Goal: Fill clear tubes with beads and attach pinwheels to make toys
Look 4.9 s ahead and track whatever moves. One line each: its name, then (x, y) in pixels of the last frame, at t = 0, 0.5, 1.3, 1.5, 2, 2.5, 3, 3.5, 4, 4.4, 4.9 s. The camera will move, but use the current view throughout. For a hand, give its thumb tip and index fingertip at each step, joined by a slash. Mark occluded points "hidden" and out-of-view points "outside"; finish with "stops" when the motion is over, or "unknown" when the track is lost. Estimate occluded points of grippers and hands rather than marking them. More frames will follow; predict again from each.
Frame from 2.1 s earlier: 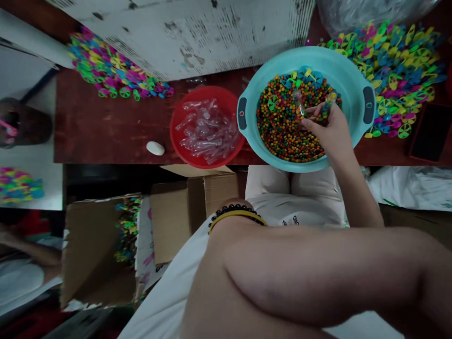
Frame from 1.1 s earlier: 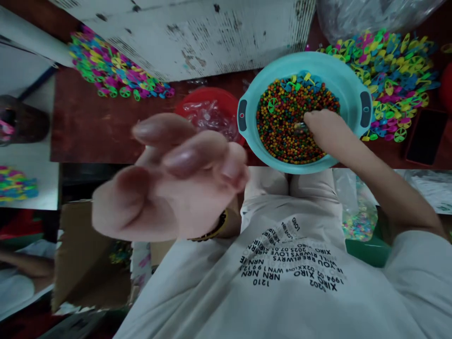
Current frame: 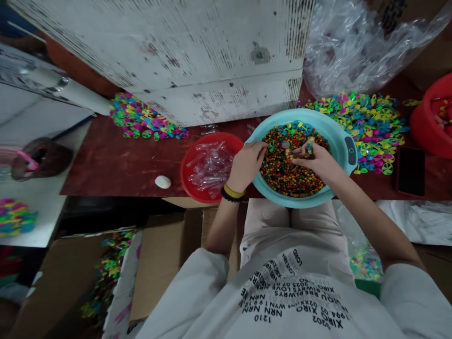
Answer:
clear bead tube: (287, 151) (292, 146) (281, 160) (279, 157) (278, 154) (280, 154) (278, 152) (281, 155) (285, 146) (283, 152) (283, 157)
clear bead tube: (309, 148) (313, 145) (293, 154) (297, 151) (298, 150) (299, 149) (298, 148) (301, 148) (304, 143) (312, 151) (313, 158)
green pinwheel with pink cap: (272, 147) (279, 141) (265, 148) (256, 143) (258, 146) (260, 147) (257, 147) (261, 153) (262, 123) (259, 126) (263, 133)
left hand: (266, 150)/(270, 147) (278, 146)/(280, 143) (268, 149)/(267, 147) (262, 147)/(264, 144) (266, 150)/(266, 150) (272, 156)/(267, 149) (272, 155)/(266, 150) (276, 159)/(268, 155) (274, 140)/(261, 111) (267, 135)/(274, 134) (266, 144)/(275, 144)
right hand: (290, 162)/(303, 155) (296, 157)/(307, 152) (285, 168)/(289, 163) (284, 166)/(290, 159) (286, 162)/(292, 158) (286, 161)/(292, 157) (286, 158)/(293, 155) (288, 156)/(297, 155) (294, 144)/(301, 146) (292, 152)/(301, 158) (290, 158)/(301, 163)

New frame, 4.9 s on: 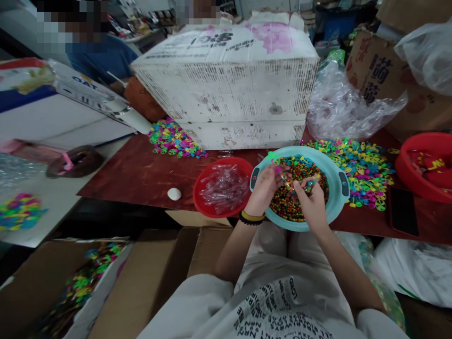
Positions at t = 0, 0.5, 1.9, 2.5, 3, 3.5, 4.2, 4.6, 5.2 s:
clear bead tube: (311, 184) (310, 193) (317, 198) (311, 187) (305, 185) (311, 197) (305, 186) (305, 195) (303, 191)
green pinwheel with pink cap: (273, 160) (269, 173) hidden hidden hidden hidden hidden hidden hidden
blue pinwheel with green cap: hidden hidden hidden hidden (293, 173) (301, 185) (293, 166) (293, 171) (289, 174)
left hand: (275, 168)/(282, 170) (281, 174)/(281, 181) unknown
right hand: (292, 181)/(302, 188) (292, 191)/(300, 196) (307, 201)/(307, 202) (307, 189)/(308, 184) (301, 185)/(297, 183) (307, 188)/(308, 199) (303, 185)/(299, 183) (306, 188)/(295, 192) (298, 193)/(296, 186)

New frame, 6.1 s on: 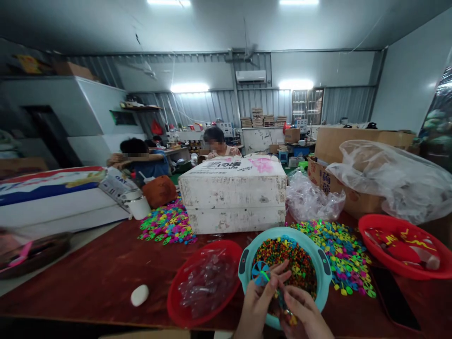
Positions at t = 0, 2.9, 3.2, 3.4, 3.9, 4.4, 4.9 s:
left hand: (277, 277)/(284, 276) (194, 265)/(194, 260) outside unknown
right hand: (282, 294)/(273, 298) (244, 248)/(245, 258) outside outside outside outside (294, 306)/(302, 333)

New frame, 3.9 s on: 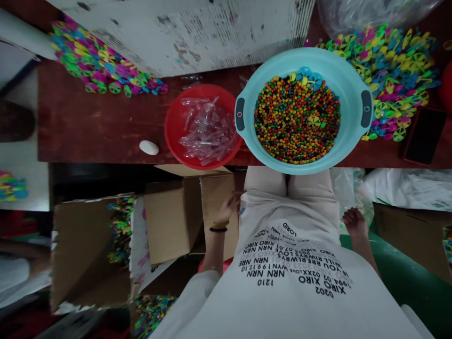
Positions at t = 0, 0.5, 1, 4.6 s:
left hand: (243, 196)/(244, 195) (252, 173)/(252, 173) (195, 157)/(202, 151) unknown
right hand: (353, 205)/(354, 212) (377, 202)/(377, 207) (308, 175)/(310, 186) (290, 120)/(289, 115)

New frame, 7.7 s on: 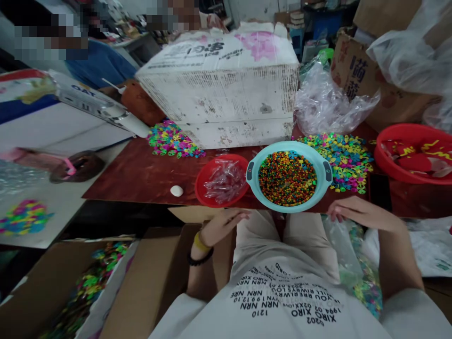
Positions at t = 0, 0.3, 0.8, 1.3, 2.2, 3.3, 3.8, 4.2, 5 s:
clear bead tube: hidden hidden hidden hidden (277, 183) hidden (290, 173) (287, 176) (291, 173)
left hand: (250, 214)/(253, 215) (287, 189)/(284, 187) (268, 177)/(272, 172) (280, 187)/(279, 192) (280, 186)/(281, 186) (285, 184)/(286, 189) (289, 176)/(290, 177) (267, 163)/(267, 167) (285, 164)/(281, 164)
right hand: (334, 209)/(330, 221) (290, 171)/(294, 177) (284, 179)/(284, 176) (293, 179)/(291, 181) (283, 180)/(281, 180) (297, 175)/(294, 172) (292, 178)/(298, 176) (288, 182)/(296, 183) (291, 179)/(297, 182)

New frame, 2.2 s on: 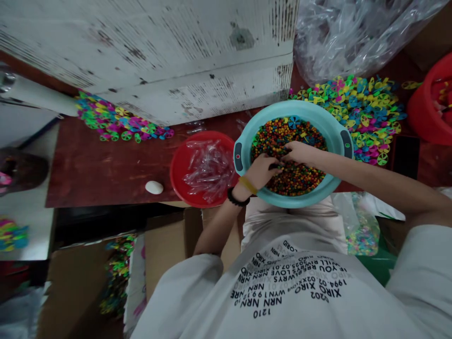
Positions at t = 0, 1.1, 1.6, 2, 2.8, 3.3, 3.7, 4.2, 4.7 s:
clear bead tube: (275, 166) hidden (294, 157) (291, 161) (294, 156) (294, 158) (293, 160) (298, 162) (297, 169)
clear bead tube: hidden (303, 148) (311, 154) (304, 161) (307, 157) (305, 158) (310, 159) (317, 159) (319, 164)
green pinwheel with pink cap: hidden hidden hidden hidden (280, 141) (282, 141) (284, 137) (294, 138) (282, 147)
left hand: (280, 170)/(281, 168) (286, 166)/(287, 170) (293, 163)/(293, 160) (259, 140)/(260, 145) (286, 144)/(279, 143) (291, 148)/(283, 144) (288, 144)/(282, 143) (294, 143)/(293, 145) (288, 156)/(292, 148)
right hand: (282, 160)/(280, 159) (304, 158)/(298, 153) (298, 165)/(305, 160) (292, 170)/(302, 170) (295, 165)/(304, 167) (294, 167)/(303, 168) (295, 166)/(305, 169) (300, 166)/(308, 170) (299, 174)/(310, 175)

